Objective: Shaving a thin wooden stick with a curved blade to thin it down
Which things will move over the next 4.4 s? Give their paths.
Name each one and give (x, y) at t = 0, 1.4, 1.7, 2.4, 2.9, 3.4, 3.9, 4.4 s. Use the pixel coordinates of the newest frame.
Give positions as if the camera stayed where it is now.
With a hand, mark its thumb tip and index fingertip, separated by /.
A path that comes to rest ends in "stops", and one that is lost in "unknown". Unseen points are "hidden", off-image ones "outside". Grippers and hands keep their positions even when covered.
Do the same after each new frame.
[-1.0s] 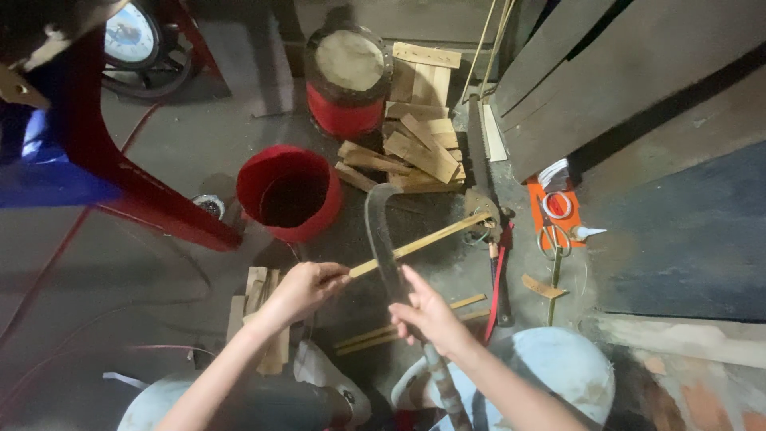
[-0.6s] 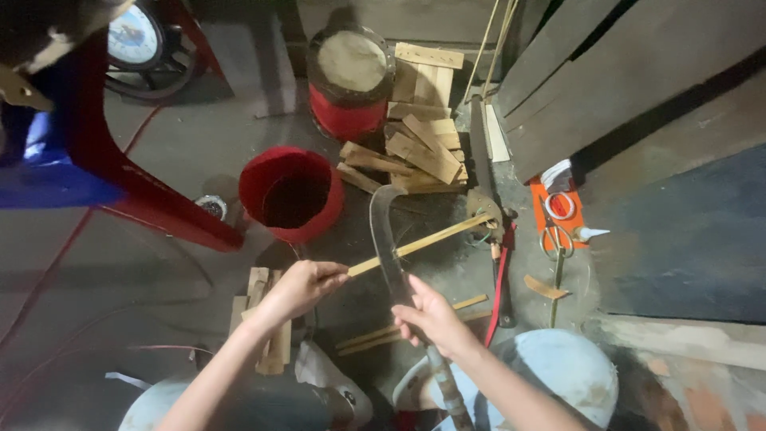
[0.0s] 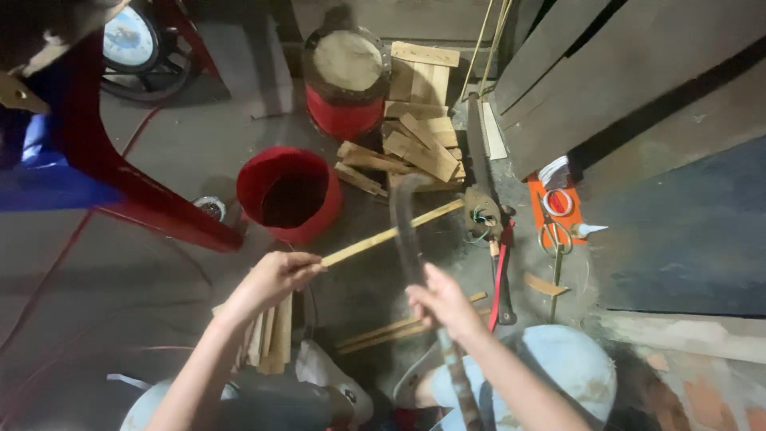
curved blade with long handle: (418, 285) (433, 293) (434, 289) (402, 293) (410, 290) (417, 293) (422, 292) (473, 274)
thin flat wooden stick: (377, 239) (402, 247) (407, 255) (382, 244) (381, 259) (434, 248) (439, 239) (465, 233)
left hand: (320, 271)/(327, 267) (316, 278)/(323, 273) (319, 280)/(329, 273) (344, 265)/(346, 261) (350, 274)/(354, 271) (372, 276)/(377, 279) (373, 279)/(382, 281) (342, 284)/(352, 286)
right hand: (404, 295)/(417, 267) (424, 283)/(413, 268) (427, 281)/(427, 291) (394, 304)/(423, 248) (397, 287)/(406, 245) (401, 294)/(405, 270) (406, 284)/(416, 302) (460, 261)/(452, 231)

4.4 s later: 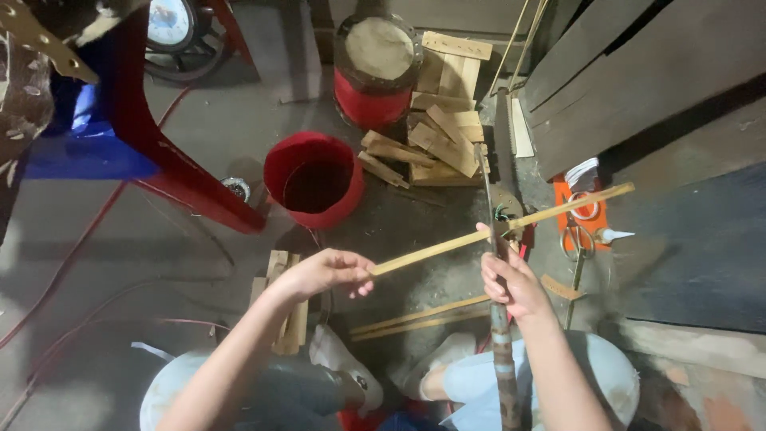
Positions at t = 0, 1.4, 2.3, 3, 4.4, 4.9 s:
curved blade with long handle: (498, 273) (462, 278) (460, 281) (470, 277) (463, 279) (502, 273)
thin flat wooden stick: (493, 231) (478, 239) (484, 209) (532, 243) (528, 246) (471, 247)
left hand: (367, 273)/(376, 276) (378, 270)/(375, 288) (391, 264)/(398, 252) (400, 271)/(401, 268) (392, 259)/(379, 221) (361, 263)/(361, 265)
right hand: (485, 259)/(479, 229) (448, 280)/(449, 274) (448, 272)/(453, 290) (459, 277)/(443, 248) (450, 277)/(434, 253) (494, 264)/(479, 235)

